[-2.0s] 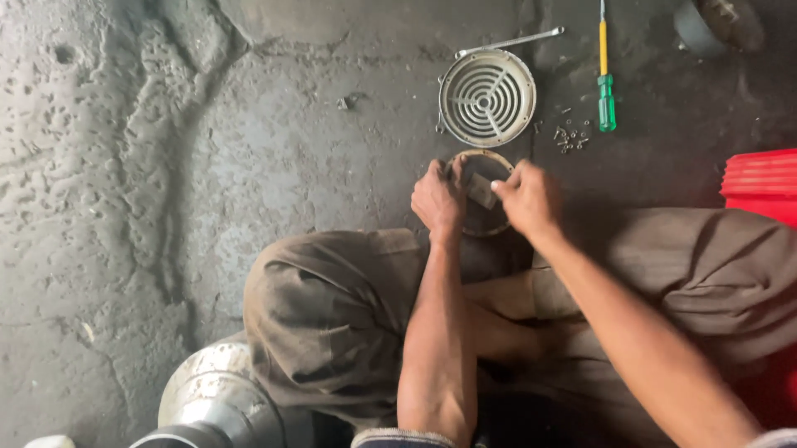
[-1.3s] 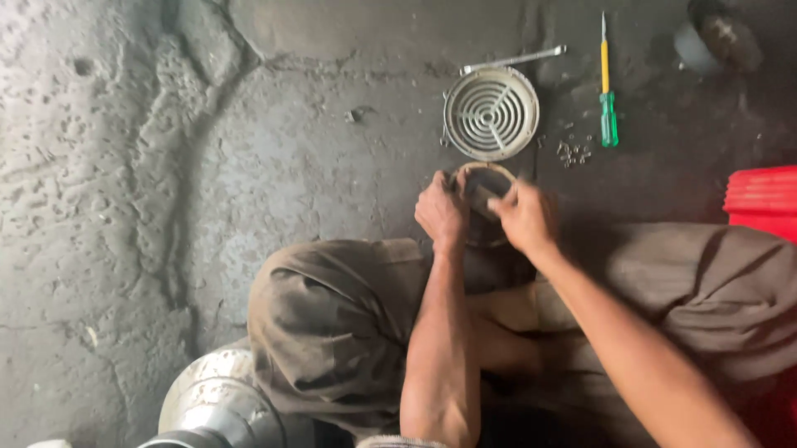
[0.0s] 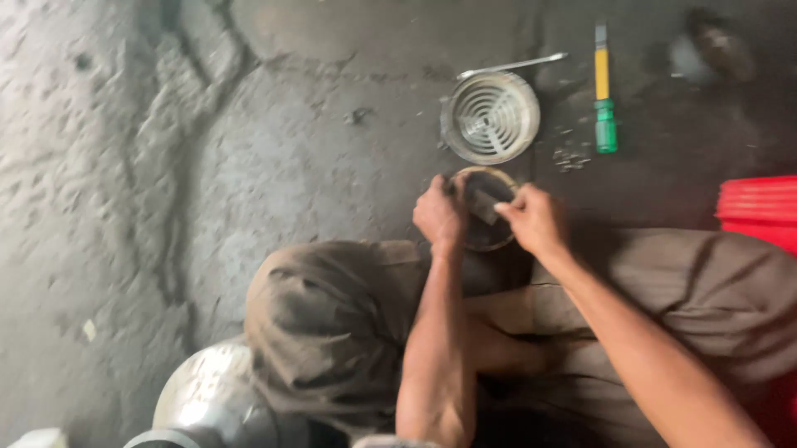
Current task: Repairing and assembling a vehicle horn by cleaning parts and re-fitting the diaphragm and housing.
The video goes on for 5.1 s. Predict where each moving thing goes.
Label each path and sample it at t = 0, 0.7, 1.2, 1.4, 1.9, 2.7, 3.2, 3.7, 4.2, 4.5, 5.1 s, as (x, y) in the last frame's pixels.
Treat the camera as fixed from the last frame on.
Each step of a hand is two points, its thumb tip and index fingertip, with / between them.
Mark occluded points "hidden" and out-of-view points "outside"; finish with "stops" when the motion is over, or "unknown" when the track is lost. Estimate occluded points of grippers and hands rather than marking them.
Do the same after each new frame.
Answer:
round black horn diaphragm with tan rim: (483, 208) (481, 208) (484, 209) (489, 205) (498, 222) stops
small grey sandpaper strip: (501, 212) (498, 208) (520, 201) (548, 217) (527, 225) (544, 230) (534, 228) (538, 227) (535, 229) (528, 229) (527, 224)
left hand: (464, 174)/(447, 188) (462, 173)/(443, 189) (463, 176)/(447, 191) (461, 181)/(439, 190) (555, 251)/(534, 209) (530, 250)/(524, 219) (536, 250)/(534, 225) (546, 244)/(529, 222) (543, 239)/(531, 231) (541, 236)/(536, 236) (529, 238)/(527, 233)
right hand: (496, 203)/(518, 205) (493, 199)/(515, 201) (516, 195)/(527, 199) (555, 209)/(548, 219) (539, 215)/(530, 217) (568, 223)/(564, 223) (536, 224)/(536, 205) (557, 223)/(546, 213) (561, 233)/(548, 228) (541, 229)/(532, 221) (540, 224)/(529, 217)

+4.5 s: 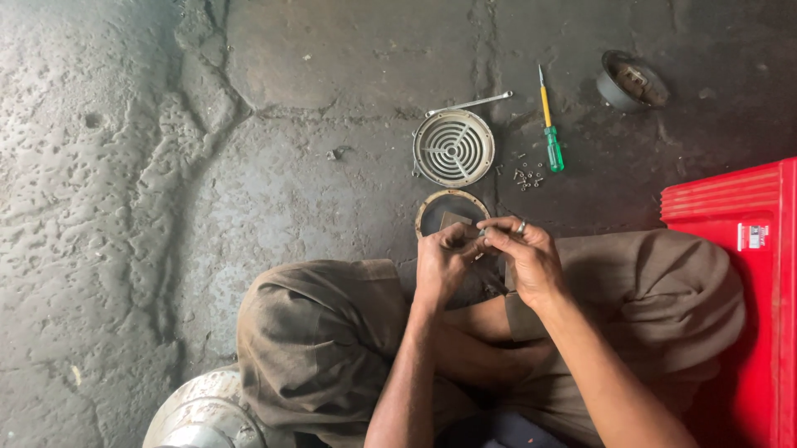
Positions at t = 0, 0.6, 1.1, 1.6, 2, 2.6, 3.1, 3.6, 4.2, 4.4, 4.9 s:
small grey sandpaper strip: (479, 233) (480, 231) (481, 232) (491, 236) (495, 226) (493, 230) (493, 229) (460, 232) (470, 234) stops
left hand: (489, 235)/(487, 238) (482, 241)/(481, 238) (485, 244)/(478, 235) (493, 254)/(493, 251) (488, 246)/(497, 251) (486, 258)/(485, 258) (493, 260)/(496, 257) (426, 232)/(414, 233) (430, 220)/(422, 215) (432, 220)/(424, 214) (433, 220)/(428, 213)
right hand: (492, 233)/(484, 227) (491, 229)/(482, 224) (489, 227)/(486, 223) (500, 218)/(496, 218) (508, 207)/(501, 209) (505, 202)/(501, 201) (499, 203)/(494, 202) (461, 227)/(465, 221) (465, 230)/(477, 229) (466, 230)/(478, 227) (468, 237)/(481, 234)

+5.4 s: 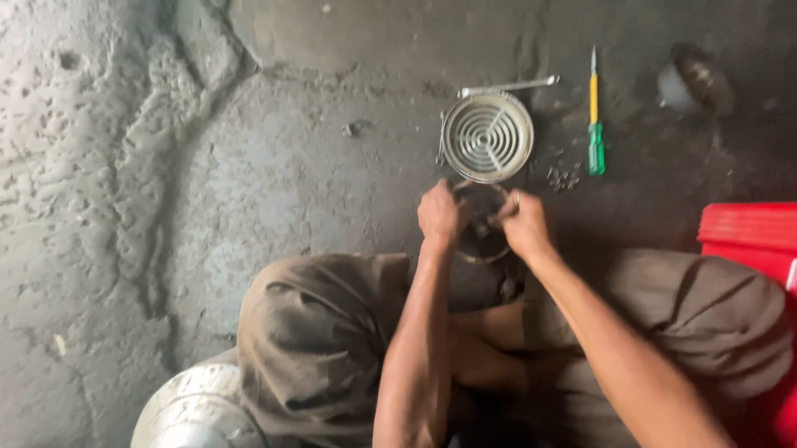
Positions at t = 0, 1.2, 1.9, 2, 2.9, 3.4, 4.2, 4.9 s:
small grey sandpaper strip: (494, 223) (480, 207) (484, 209) (490, 221) (478, 209) (486, 229) (489, 220) (489, 220)

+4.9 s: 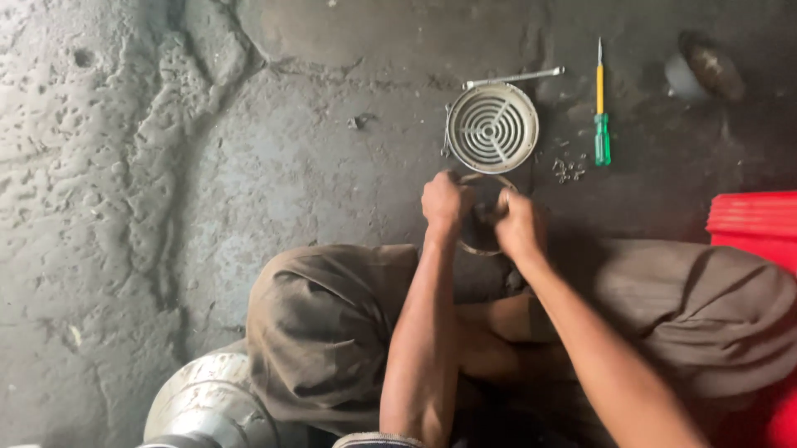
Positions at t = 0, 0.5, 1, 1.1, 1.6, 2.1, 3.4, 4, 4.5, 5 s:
left hand: (456, 191)/(453, 181) (459, 189)/(456, 182) (457, 187)/(452, 182) (460, 190)/(454, 184) (459, 189)/(454, 182) (461, 186)/(457, 180) (459, 188)/(454, 178) (473, 187)/(446, 177) (473, 197)/(462, 181) (493, 194)/(476, 187)
right hand: (479, 216)/(498, 215) (499, 205)/(497, 199) (486, 218)/(502, 218) (490, 206)/(499, 206) (486, 209)/(505, 208) (495, 215)/(512, 213) (494, 215)/(512, 217) (485, 224)/(496, 222) (507, 219)/(511, 216) (496, 222)/(502, 221)

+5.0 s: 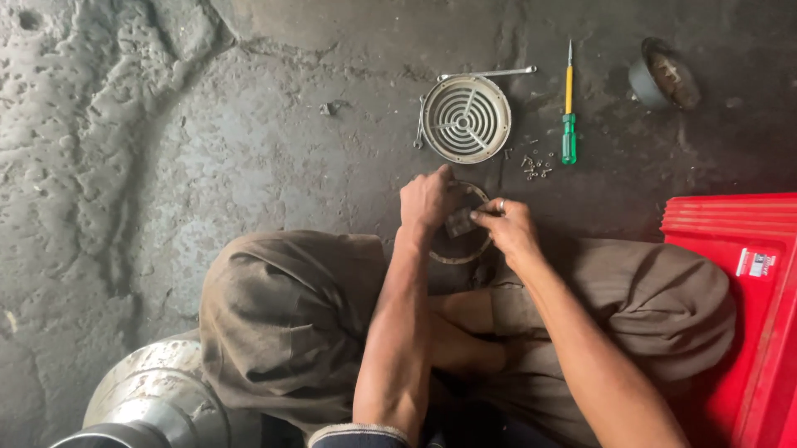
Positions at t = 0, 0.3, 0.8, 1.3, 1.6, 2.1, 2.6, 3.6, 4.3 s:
right hand: (470, 217)/(476, 217) (472, 219)/(479, 220) (472, 221)/(483, 224) (472, 220)/(483, 222) (472, 221)/(485, 224) (471, 215)/(483, 218) (477, 223)/(490, 228) (472, 220)/(486, 222) (473, 214)/(486, 217)

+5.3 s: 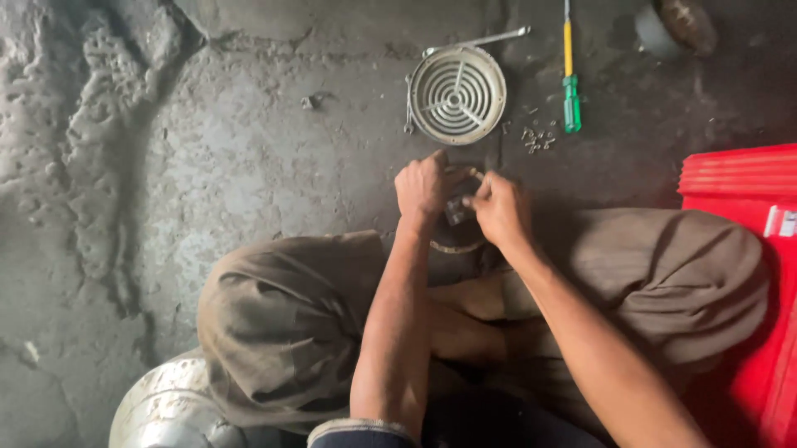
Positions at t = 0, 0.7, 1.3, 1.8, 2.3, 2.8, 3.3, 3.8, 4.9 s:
small grey sandpaper strip: (468, 203) (467, 205) (494, 214) (505, 216) (483, 217) (471, 210) (471, 203) stops
left hand: (472, 172)/(445, 173) (471, 174)/(444, 174) (465, 173)/(437, 177) (415, 178)/(401, 193) (437, 165)/(414, 165) (448, 171)/(425, 179) stops
right hand: (467, 202)/(485, 203) (468, 204)/(486, 203) (497, 189)/(493, 198) (503, 191)/(499, 190) (477, 203)/(479, 208) (466, 203)/(479, 216) (469, 198)/(480, 212) (471, 205)/(484, 214) (466, 200)/(483, 205)

